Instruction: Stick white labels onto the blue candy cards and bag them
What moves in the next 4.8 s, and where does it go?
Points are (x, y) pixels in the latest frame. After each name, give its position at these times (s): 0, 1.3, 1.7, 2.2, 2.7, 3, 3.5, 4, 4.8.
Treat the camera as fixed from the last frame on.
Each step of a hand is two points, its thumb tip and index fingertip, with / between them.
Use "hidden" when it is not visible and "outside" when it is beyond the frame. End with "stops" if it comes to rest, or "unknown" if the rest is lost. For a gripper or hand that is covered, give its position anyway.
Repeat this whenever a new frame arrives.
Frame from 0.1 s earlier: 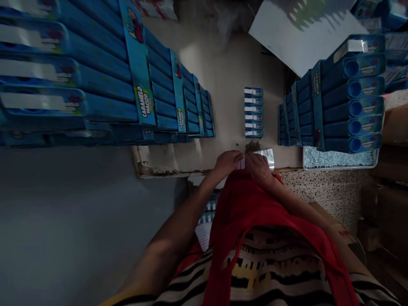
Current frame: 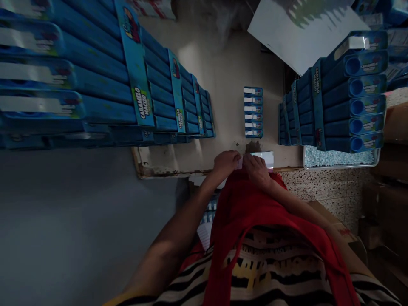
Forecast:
sheet of white labels: (255, 162) (250, 157) (265, 152) stops
white label strip: hidden (261, 161) (301, 144) (366, 65) (350, 69) (348, 72) (358, 68) stops
white label strip: hidden hidden hidden hidden hidden hidden hidden (366, 87) (336, 101)
left hand: (239, 156)/(239, 161) (239, 148)/(241, 147) (292, 150)/(282, 145) (354, 64)/(331, 81) (355, 65)/(328, 80) (348, 69)/(325, 84) (326, 77)/(307, 89) (384, 81)/(352, 96) (347, 91)/(323, 104)
right hand: (248, 167)/(243, 158) (258, 162)/(261, 165) (312, 143)/(313, 152) (387, 49)/(384, 67) (358, 68)/(360, 75) (355, 72)/(356, 80) (374, 52)/(398, 59) outside (354, 90)/(380, 71)

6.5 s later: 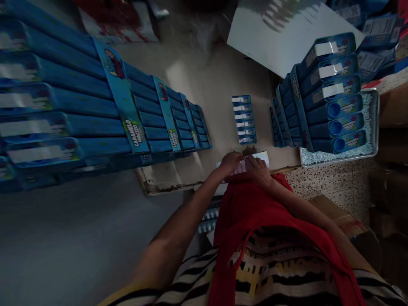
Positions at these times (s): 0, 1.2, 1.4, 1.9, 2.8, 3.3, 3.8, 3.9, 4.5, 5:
white label strip: hidden hidden hidden hidden (338, 136) (330, 115) (336, 113) stops
white label strip: hidden hidden hidden hidden (354, 160) (360, 143) (364, 129) (376, 127) (341, 146) (333, 131)
left hand: (243, 158)/(243, 161) (244, 159)/(245, 161) (243, 159)/(245, 160) (250, 154)/(251, 152) (332, 135)/(314, 137) (330, 111)/(312, 117) (307, 115)/(291, 119) (313, 116)/(299, 119) (337, 150)/(316, 153) (332, 132)/(313, 137)
right hand: (248, 168)/(245, 160) (248, 170)/(248, 169) (250, 174)/(248, 173) (258, 170)/(261, 174) (356, 125)/(351, 135) (340, 106)/(343, 115) (355, 95)/(370, 99) (378, 82)/(385, 91) (359, 139)/(370, 120) (341, 123)/(363, 111)

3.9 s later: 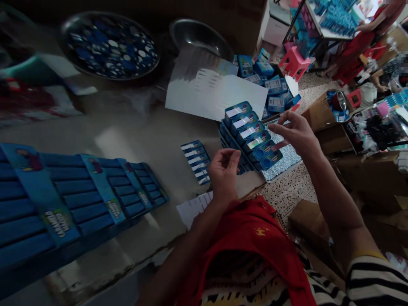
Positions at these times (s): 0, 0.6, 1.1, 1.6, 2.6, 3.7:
sheet of white labels: (203, 206) (203, 206) (203, 206) (209, 205) (213, 204) (206, 205)
white label strip: (279, 145) (261, 165) (259, 154) (262, 151) stops
left hand: (241, 150)/(236, 152) (259, 168)/(251, 174) (256, 156)/(249, 162) (233, 180)/(228, 174) (215, 196)/(215, 199) (244, 194)/(248, 190)
right hand: (265, 124)/(276, 125) (266, 158)/(273, 143) (264, 147)/(273, 137) (278, 139)/(280, 136) (224, 204)/(218, 196) (259, 195)/(264, 198)

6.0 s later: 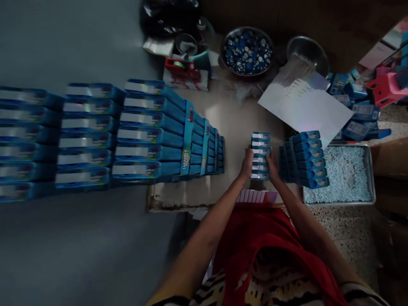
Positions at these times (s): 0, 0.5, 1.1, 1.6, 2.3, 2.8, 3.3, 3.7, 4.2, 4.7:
banded pack of blue candy cards: (260, 156) (255, 155) (227, 143) stops
white label strip: hidden hidden hidden hidden hidden hidden hidden hidden (282, 200) (294, 185)

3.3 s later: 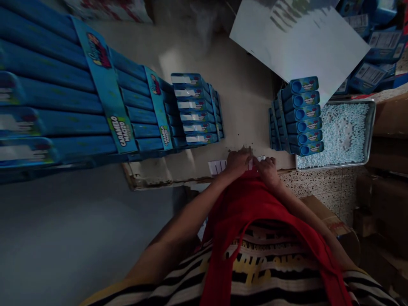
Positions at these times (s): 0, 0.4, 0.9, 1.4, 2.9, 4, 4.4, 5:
white label strip: hidden hidden (271, 171) (282, 156) (299, 86) stops
white label strip: hidden hidden hidden hidden (322, 93) (299, 98) (297, 102) (300, 101)
left hand: (249, 157)/(249, 160) (249, 156)/(248, 159) (256, 152)/(262, 158) (276, 151)/(269, 154) (313, 109)/(301, 115) (292, 103)/(282, 109) (288, 106)/(278, 110) (253, 160)/(256, 156)
right hand: (257, 166)/(253, 160) (260, 168)/(258, 169) (272, 168)/(273, 172) (293, 156)/(296, 161) (317, 55)/(332, 72) (307, 101)/(318, 90) (303, 98)/(317, 91) (272, 168)/(270, 163)

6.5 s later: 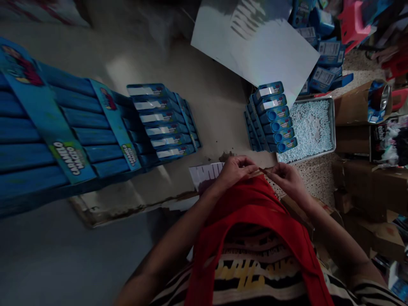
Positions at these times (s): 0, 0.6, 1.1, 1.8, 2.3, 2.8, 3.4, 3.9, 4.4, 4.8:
sheet of white labels: (214, 174) (214, 174) (214, 174) (214, 174) (222, 172) (225, 169) (228, 169) (237, 184) (240, 182) (234, 179)
white label strip: (262, 171) (270, 119) (273, 120) (269, 117) (274, 114) stops
left hand: (259, 169)/(255, 170) (268, 116)/(263, 123) (266, 119)/(255, 125) (252, 86)/(247, 78) (199, 183)/(191, 178) (204, 181)/(190, 176) (213, 180)/(211, 174) (223, 184)/(221, 184) (222, 174)/(219, 174) (206, 168)/(206, 170)
right hand: (266, 175)/(272, 179) (280, 112)/(282, 116) (276, 114)/(289, 106) (276, 104)/(276, 102) (259, 178)/(257, 176) (249, 164)/(252, 162) (246, 170)/(245, 164) (243, 169)/(247, 173) (245, 165)/(246, 167) (241, 158)/(240, 159)

